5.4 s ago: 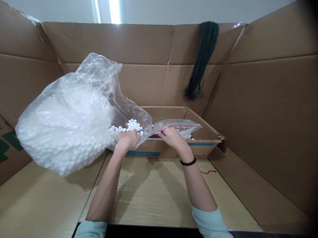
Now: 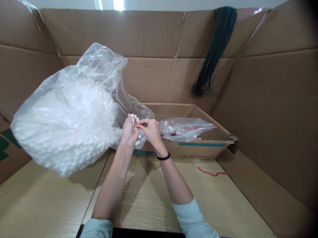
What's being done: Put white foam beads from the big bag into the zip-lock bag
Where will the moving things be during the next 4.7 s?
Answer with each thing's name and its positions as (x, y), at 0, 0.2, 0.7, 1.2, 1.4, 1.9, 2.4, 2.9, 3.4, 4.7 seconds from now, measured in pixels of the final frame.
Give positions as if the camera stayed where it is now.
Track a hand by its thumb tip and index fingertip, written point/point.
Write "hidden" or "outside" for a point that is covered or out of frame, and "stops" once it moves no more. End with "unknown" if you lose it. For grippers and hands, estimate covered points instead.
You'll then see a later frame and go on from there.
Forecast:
handful of white foam beads: (134, 119) (134, 119) (133, 118) (133, 119) (133, 120) (131, 120) (130, 119) (122, 116) (123, 116) (143, 122)
left hand: (129, 114)/(133, 115) (130, 114)/(133, 116) (129, 113)/(133, 115) (129, 114)/(132, 115) (129, 114)/(132, 115) (127, 114)/(130, 116) (126, 113)/(129, 115) (119, 109)/(122, 111) (122, 109)/(123, 111) (143, 114)/(144, 118)
right hand: (138, 125)/(134, 124) (138, 125)/(134, 124) (137, 124)/(135, 122) (165, 115)/(164, 113) (157, 118)/(154, 117) (137, 143)/(137, 143) (138, 144)/(137, 146) (136, 140)/(135, 141) (144, 125)/(141, 125) (164, 128)/(160, 130)

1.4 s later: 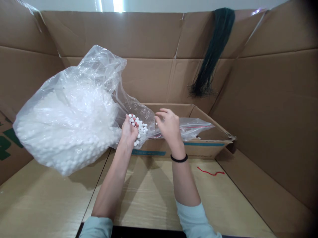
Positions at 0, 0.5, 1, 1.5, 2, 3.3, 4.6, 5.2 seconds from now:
handful of white foam beads: (132, 120) (130, 119) (130, 119) (122, 116) (123, 116) (142, 122) (145, 123) (149, 124)
white foam bead: hidden hidden hidden hidden hidden (146, 118) (150, 120) (154, 120)
left hand: (129, 114)/(131, 115) (127, 114)/(130, 116) (126, 113)/(129, 115) (119, 109)/(121, 111) (122, 109)/(123, 111) (142, 114)/(143, 118) (146, 116)/(148, 119) (149, 116)/(151, 120)
right hand: (156, 118)/(153, 117) (137, 142)/(137, 143) (137, 144)/(136, 146) (135, 140)/(135, 140) (144, 125)/(141, 125) (163, 128)/(160, 130) (168, 133)/(162, 134) (164, 122)/(166, 120)

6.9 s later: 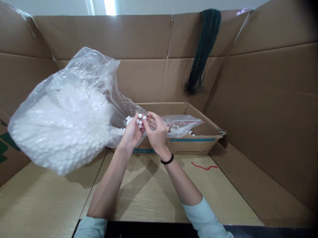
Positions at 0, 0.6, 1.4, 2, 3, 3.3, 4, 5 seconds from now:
handful of white foam beads: (140, 122) (142, 121) (142, 121) (142, 121) (142, 122) (143, 123) (139, 122) (126, 118)
white foam bead: (145, 118) (146, 117) (145, 117) (146, 117) (163, 111) (165, 113) hidden hidden
white foam bead: hidden hidden hidden hidden hidden hidden (141, 117) (127, 112)
left hand: (139, 113)/(142, 115) (139, 113)/(144, 115) (139, 111)/(144, 115) (139, 112)/(145, 116) (143, 112)/(145, 117) (145, 113)/(147, 119) (142, 110)/(142, 119) (126, 106)/(128, 114)
right hand: (146, 120)/(147, 112) (147, 119)/(149, 113) (148, 119)/(146, 115) (149, 119)/(146, 114) (165, 112)/(165, 108) (165, 113)/(164, 110) (162, 127)/(155, 129) (157, 133)/(153, 135)

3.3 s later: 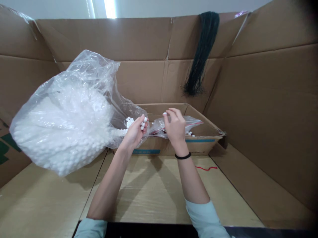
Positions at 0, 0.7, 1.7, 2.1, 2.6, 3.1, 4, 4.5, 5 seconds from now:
handful of white foam beads: (143, 124) (139, 123) (126, 119) (136, 120) (141, 124) (143, 127) (143, 129) (141, 129) (140, 129)
white foam bead: hidden (141, 118) (127, 113) (137, 116) (144, 119) (148, 121) (147, 121) (144, 121) (143, 120)
left hand: (145, 114)/(147, 120) (141, 111)/(142, 119) (126, 108)/(128, 115) (136, 110)/(140, 118) (144, 114)/(148, 122) (148, 116)/(148, 126) (147, 116)/(149, 125) (145, 115)/(145, 124) (144, 114)/(144, 122)
right hand: (165, 114)/(163, 111) (162, 127)/(155, 130) (157, 134)/(153, 136) (157, 131)/(153, 133) (158, 128)/(156, 128) (155, 123)/(154, 123) (150, 118)/(150, 117) (148, 119)/(146, 120) (147, 120)/(145, 118)

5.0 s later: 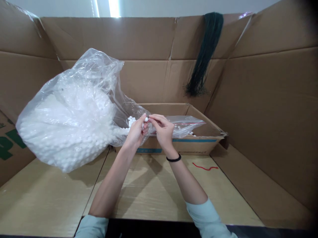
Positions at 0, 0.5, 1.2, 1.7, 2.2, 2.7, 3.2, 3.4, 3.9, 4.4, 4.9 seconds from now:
white foam bead: (147, 119) (145, 119) (147, 119) (147, 120) (147, 120) (147, 120) (155, 114) (162, 117) hidden hidden hidden
left hand: (148, 113)/(147, 121) (147, 113)/(147, 121) (147, 114)/(147, 121) (147, 114)/(148, 121) (147, 114)/(147, 121) (146, 113)/(146, 122) (143, 112)/(147, 122) (142, 112)/(143, 124) (143, 119)/(144, 123) (145, 113)/(146, 126) (150, 114)/(147, 128)
right hand: (150, 119)/(149, 117) (149, 119)/(147, 116) (149, 120)/(146, 116) (149, 120)/(146, 118) (149, 120)/(145, 118) (149, 120)/(144, 119) (159, 115)/(155, 112) (165, 117)/(160, 117) (164, 119)/(160, 110) (153, 121)/(152, 118) (151, 123)/(153, 117)

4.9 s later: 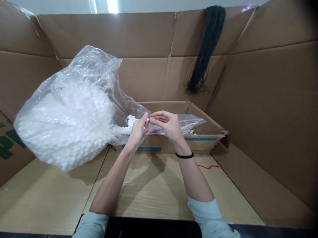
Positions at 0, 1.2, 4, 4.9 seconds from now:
right hand: (150, 121)/(152, 116) (151, 121)/(150, 118) (160, 126)/(158, 128) (151, 123)/(150, 124)

